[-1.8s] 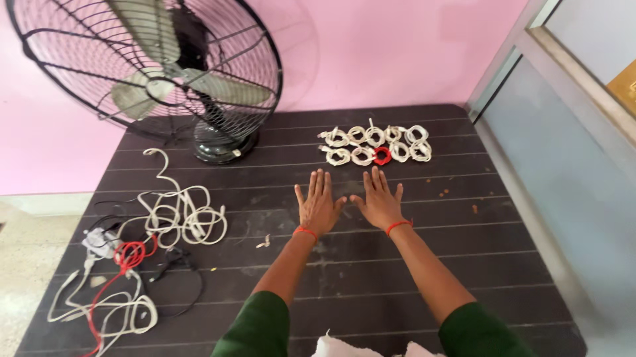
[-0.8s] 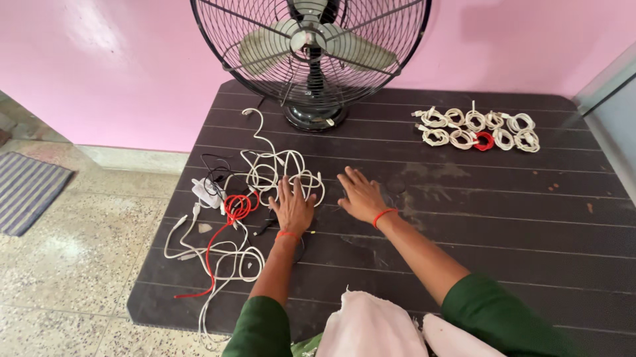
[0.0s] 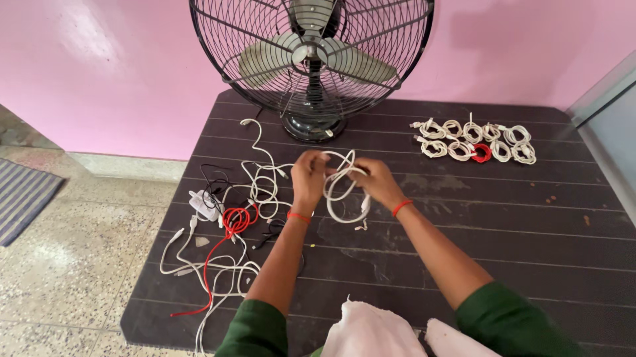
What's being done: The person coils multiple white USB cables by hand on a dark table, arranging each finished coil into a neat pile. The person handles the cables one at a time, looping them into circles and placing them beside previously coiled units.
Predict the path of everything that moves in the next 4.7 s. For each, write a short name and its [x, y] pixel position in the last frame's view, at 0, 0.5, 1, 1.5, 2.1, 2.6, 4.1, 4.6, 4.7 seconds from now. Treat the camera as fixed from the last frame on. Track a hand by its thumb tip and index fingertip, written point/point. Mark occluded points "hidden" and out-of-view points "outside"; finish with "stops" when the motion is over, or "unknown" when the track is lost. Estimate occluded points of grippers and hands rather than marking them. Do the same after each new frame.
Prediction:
white USB cable: [344, 185] [384, 163] [384, 181] [365, 203] [397, 192] [381, 221] [404, 197] [371, 214] [369, 217]
left hand: [322, 158]/[327, 158] [290, 169]/[294, 174] [376, 192]/[374, 187] [365, 180]/[363, 187] [259, 177]/[265, 177] [323, 164]/[330, 168] [381, 203]/[374, 225] [299, 155]/[334, 156] [306, 156]/[340, 158]
right hand: [349, 174]/[347, 169] [433, 157]/[426, 153] [403, 162]/[394, 160] [370, 182]/[365, 174] [473, 160]/[472, 168] [374, 197]/[377, 179] [444, 158]/[432, 166] [379, 226]/[380, 230] [376, 228]/[376, 228]

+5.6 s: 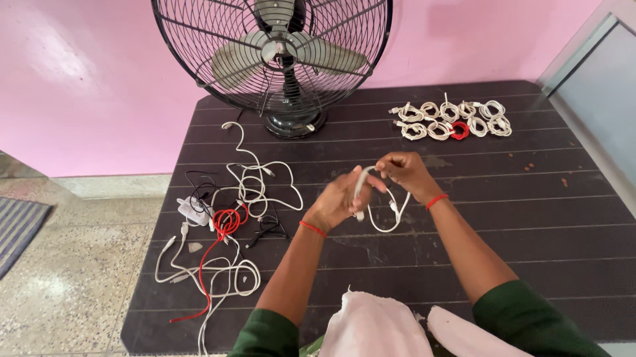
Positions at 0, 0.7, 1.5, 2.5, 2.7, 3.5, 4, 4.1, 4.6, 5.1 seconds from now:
white USB cable: [378, 198] [363, 195] [369, 197] [372, 194] [369, 193] [356, 205] [355, 200] [357, 203] [366, 208] [353, 208]
left hand: [356, 165]/[381, 190] [337, 178]/[349, 178] [289, 144]/[322, 137] [355, 173]/[389, 208] [349, 170]/[379, 178] [349, 176]/[366, 212] [348, 179]/[364, 188] [352, 187]/[367, 192] [369, 188]/[387, 211] [356, 212]/[360, 217]
right hand: [377, 165]/[378, 173] [358, 201]/[356, 199] [378, 205]/[376, 217] [386, 170]/[385, 173] [384, 174]/[380, 185] [369, 192]/[367, 192] [375, 189]/[374, 189] [374, 188]/[374, 188] [374, 185]/[369, 193] [358, 194]/[363, 198]

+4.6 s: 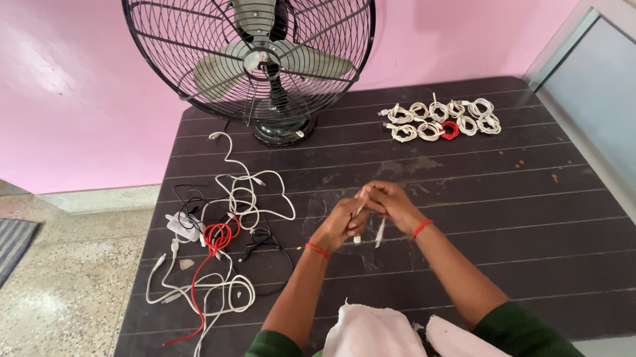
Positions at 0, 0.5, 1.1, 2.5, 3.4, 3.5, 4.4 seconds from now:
white USB cable: [360, 212] [346, 213] [363, 211] [349, 201] [373, 204] [375, 204] [365, 197]
left hand: [361, 193]/[380, 215] [349, 217]/[354, 222] [355, 202]/[360, 193] [359, 194]/[357, 197] [374, 203]/[372, 191] [375, 200]/[371, 188] [364, 189]/[364, 186]
right hand: [366, 188]/[362, 197] [351, 199]/[356, 202] [369, 189]/[367, 198] [352, 207]/[358, 205] [393, 167]/[386, 174] [394, 169]/[386, 177] [364, 200]/[365, 199]

